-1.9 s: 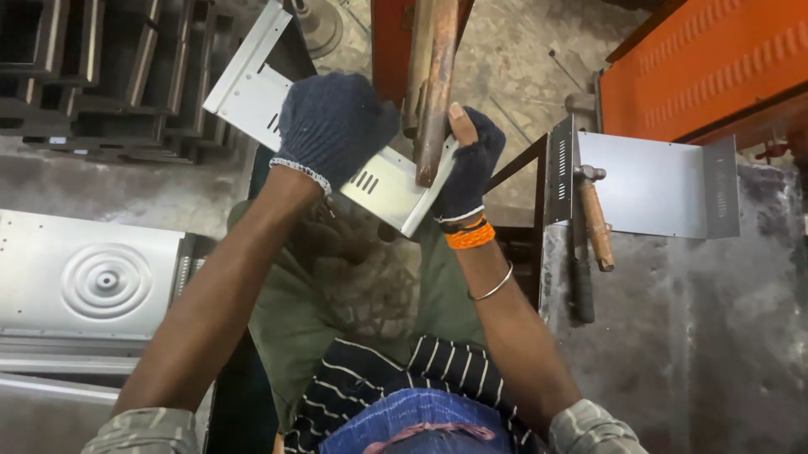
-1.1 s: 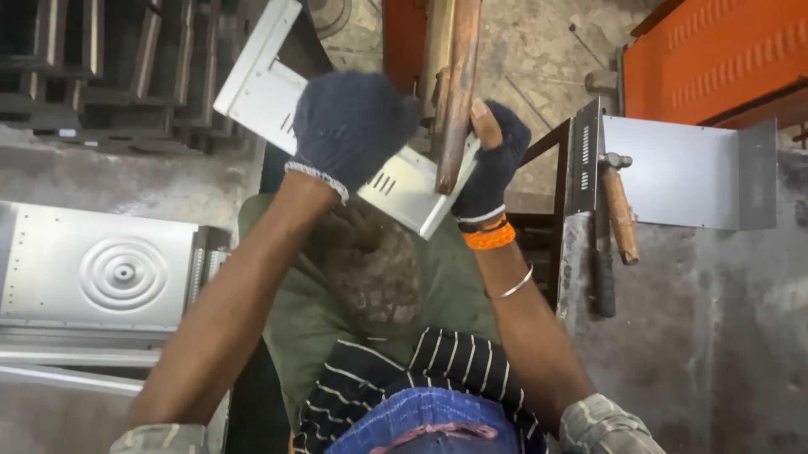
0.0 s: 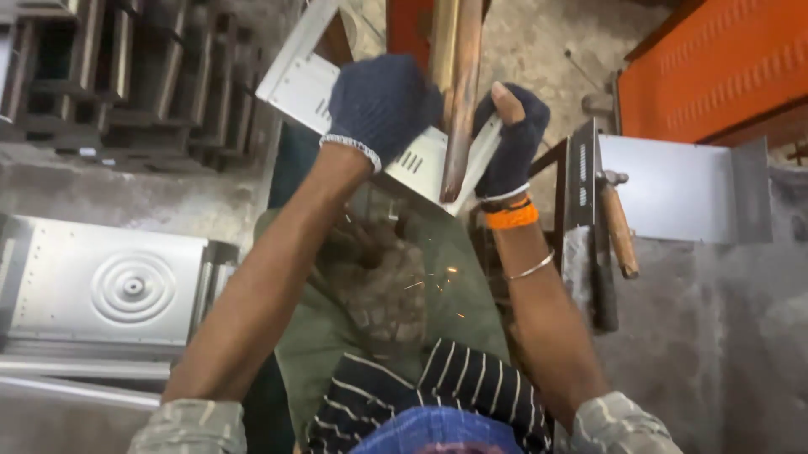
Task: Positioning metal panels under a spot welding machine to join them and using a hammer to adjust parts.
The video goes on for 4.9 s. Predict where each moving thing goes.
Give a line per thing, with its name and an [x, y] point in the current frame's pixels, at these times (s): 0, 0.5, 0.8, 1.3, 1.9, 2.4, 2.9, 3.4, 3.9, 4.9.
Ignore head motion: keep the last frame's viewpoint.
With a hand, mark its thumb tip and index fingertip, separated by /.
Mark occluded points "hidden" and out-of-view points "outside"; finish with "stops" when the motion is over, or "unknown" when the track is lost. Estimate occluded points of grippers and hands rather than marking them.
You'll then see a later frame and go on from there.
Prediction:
assembled metal chassis box: [379, 139] [377, 168] [393, 172] [392, 192] [561, 401] [754, 354] [771, 392] [718, 391] stops
vented metal panel with embossed rings: [111, 290] [111, 290] [111, 290] [111, 290] [111, 290] [111, 290] [111, 290] [111, 290] [88, 313] [134, 358]
left hand: [438, 103]/[410, 113] [426, 119]/[400, 132] [430, 115]/[403, 127] [424, 126]/[396, 149] [535, 270]/[488, 310] outside [666, 402]/[663, 382] [292, 304]/[288, 308] [207, 322]/[202, 327] [123, 303]/[127, 284]
right hand: [498, 95]/[484, 125] [487, 120]/[481, 147] [486, 117]/[478, 138] [483, 125]/[475, 147] [630, 219]/[581, 253] outside [693, 300]/[709, 329] [349, 325]/[349, 308] [304, 378]/[306, 366] [278, 346]/[250, 338]

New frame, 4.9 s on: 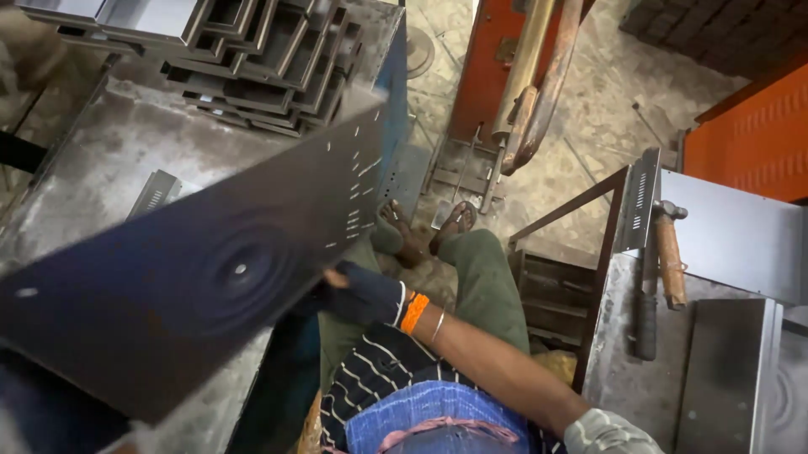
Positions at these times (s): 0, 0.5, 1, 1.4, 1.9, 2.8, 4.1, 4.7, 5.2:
vented metal panel with embossed rings: [202, 265] [308, 173] [358, 170] [555, 234] [592, 175] [544, 125] [540, 109] [565, 108] [562, 115]
left hand: [211, 212]/[212, 200] [197, 230]/[226, 197] [167, 242]/[217, 190] [350, 185]/[381, 195] [495, 172]/[487, 168] [525, 249]/[527, 231] [528, 242]/[527, 217] [331, 51]/[323, 32] [302, 43]/[303, 55]
right hand: [328, 282]/[303, 271] [390, 235]/[378, 225] [446, 213]/[430, 200] [517, 217]/[498, 199] [610, 202]/[586, 179] [581, 229]/[554, 206] [535, 220]/[546, 195] [524, 222]/[523, 204] [530, 226]/[521, 205]

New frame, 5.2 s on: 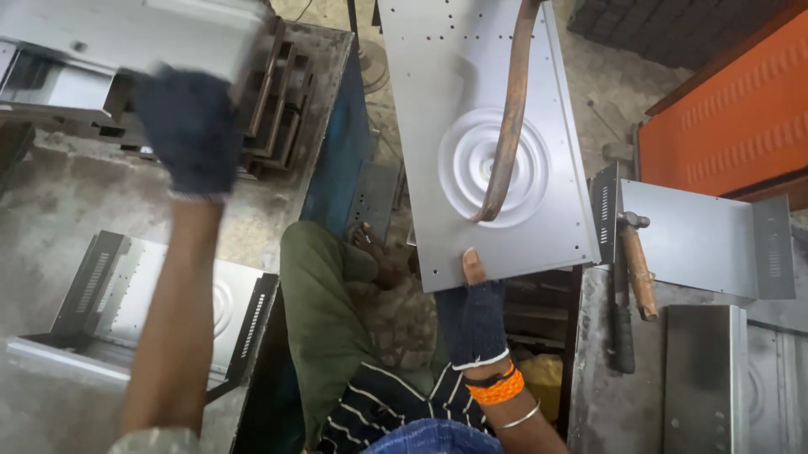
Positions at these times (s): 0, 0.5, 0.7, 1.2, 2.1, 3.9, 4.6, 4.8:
vented metal panel with embossed rings: [486, 139] [466, 135] [470, 139] [465, 136] [472, 137] [471, 150] [504, 138] [534, 125]
narrow flanged metal panel with holes: [145, 35] [333, 252] [233, 232] [198, 189] [342, 236] [379, 159] [401, 143] [430, 131]
left hand: [217, 90]/[221, 101] [316, 284]/[311, 265] [248, 246]/[224, 235] [205, 224]/[215, 206] [351, 216]/[379, 219] [415, 219]/[418, 199] [421, 192]/[430, 173] [452, 161]/[435, 103]
right hand: [470, 252]/[463, 229] [471, 238]/[452, 216] [472, 242]/[459, 217] [475, 245]/[474, 221] [485, 243]/[484, 219] [557, 240]/[521, 209] [621, 207]/[592, 195] [638, 185]/[605, 171]

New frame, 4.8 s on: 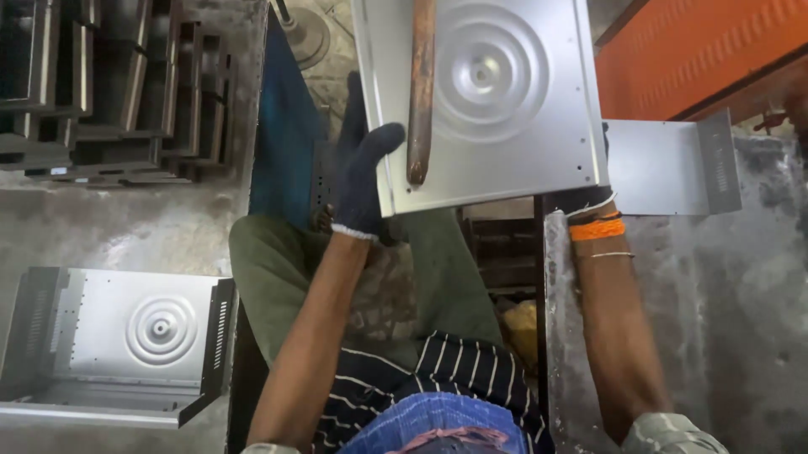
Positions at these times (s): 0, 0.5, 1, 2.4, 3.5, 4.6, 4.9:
vented metal panel with embossed rings: [477, 82] [495, 76] [464, 113] [531, 122] [562, 104] [509, 108] [495, 105]
narrow flanged metal panel with holes: [370, 107] [385, 98] [366, 139] [510, 224] [555, 210] [505, 215] [489, 211]
left hand: [393, 137]/[365, 76] [404, 130]/[379, 71] [407, 201]/[418, 180] [375, 148]/[362, 107] [460, 217]/[388, 124] [405, 218]/[342, 141] [385, 211]/[326, 142]
right hand: [595, 128]/[560, 118] [611, 129]/[575, 115] [598, 134]/[571, 124] [658, 169]/[643, 147] [693, 141]/[673, 135] [648, 130]/[627, 125] [624, 141]/[609, 138]

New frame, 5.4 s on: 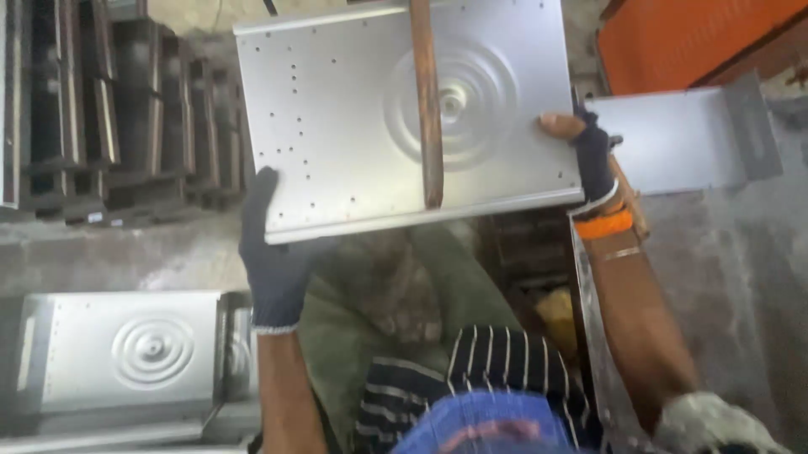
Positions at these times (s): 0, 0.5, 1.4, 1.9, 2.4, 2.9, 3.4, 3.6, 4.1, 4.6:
vented metal panel with embossed rings: [410, 116] [365, 87] [308, 106] [450, 92] [491, 151] [478, 173] [493, 174] [494, 177] [500, 168] [501, 150]
narrow flanged metal panel with holes: [423, 218] [373, 193] [310, 204] [452, 203] [387, 186] [391, 181] [404, 182] [407, 184] [410, 178] [401, 156]
left hand: [338, 226]/[270, 170] [281, 201]/[209, 142] [175, 190]/[153, 173] [332, 184]/[347, 173] [384, 132]/[374, 134] [375, 97]/[389, 114] [381, 96]/[398, 115] [384, 98]/[401, 119] [382, 91]/[399, 115] [365, 69]/[394, 105]
right hand: [556, 111]/[534, 104] [503, 102]/[489, 97] [446, 121]/[436, 102] [586, 132]/[556, 117] [541, 156]/[492, 152] [452, 117]/[488, 141] [462, 113]/[503, 137] [464, 112]/[503, 135] [468, 110]/[505, 131] [463, 88]/[504, 112]

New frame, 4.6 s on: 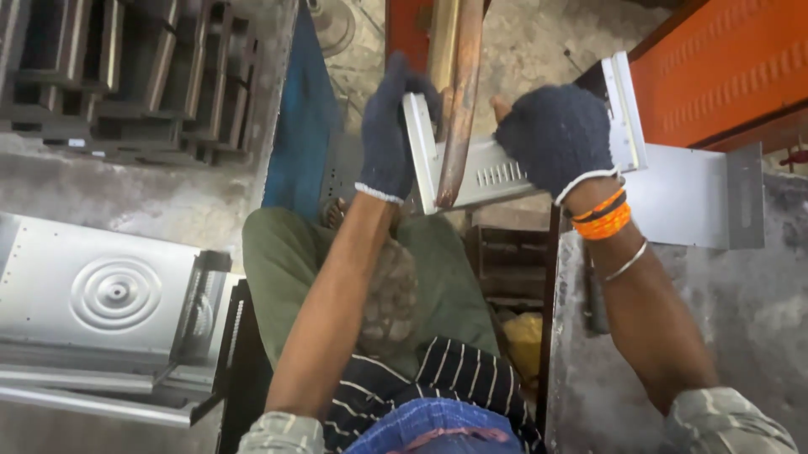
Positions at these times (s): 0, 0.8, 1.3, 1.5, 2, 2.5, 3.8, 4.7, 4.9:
vented metal panel with embossed rings: [518, 166] [515, 201] [450, 236] [409, 257] [353, 166] [359, 162] [377, 129] [378, 137] [373, 137]
narrow flanged metal panel with holes: [420, 154] [409, 192] [457, 240] [474, 257] [450, 198] [454, 197] [469, 156] [467, 171] [467, 169]
left hand: [405, 63]/[425, 103] [365, 120]/[396, 132] [316, 239]/[312, 233] [350, 196]/[347, 229] [414, 117]/[381, 134] [414, 110]/[382, 134] [428, 75]/[398, 96] [425, 93]/[399, 108] [421, 94]/[396, 110]
right hand: [492, 101]/[525, 132] [488, 154]/[523, 181] [635, 207]/[593, 204] [583, 209]/[556, 189] [471, 120]/[457, 138] [477, 115]/[460, 129] [491, 81]/[478, 111] [490, 97]/[485, 123] [491, 102]/[484, 118]

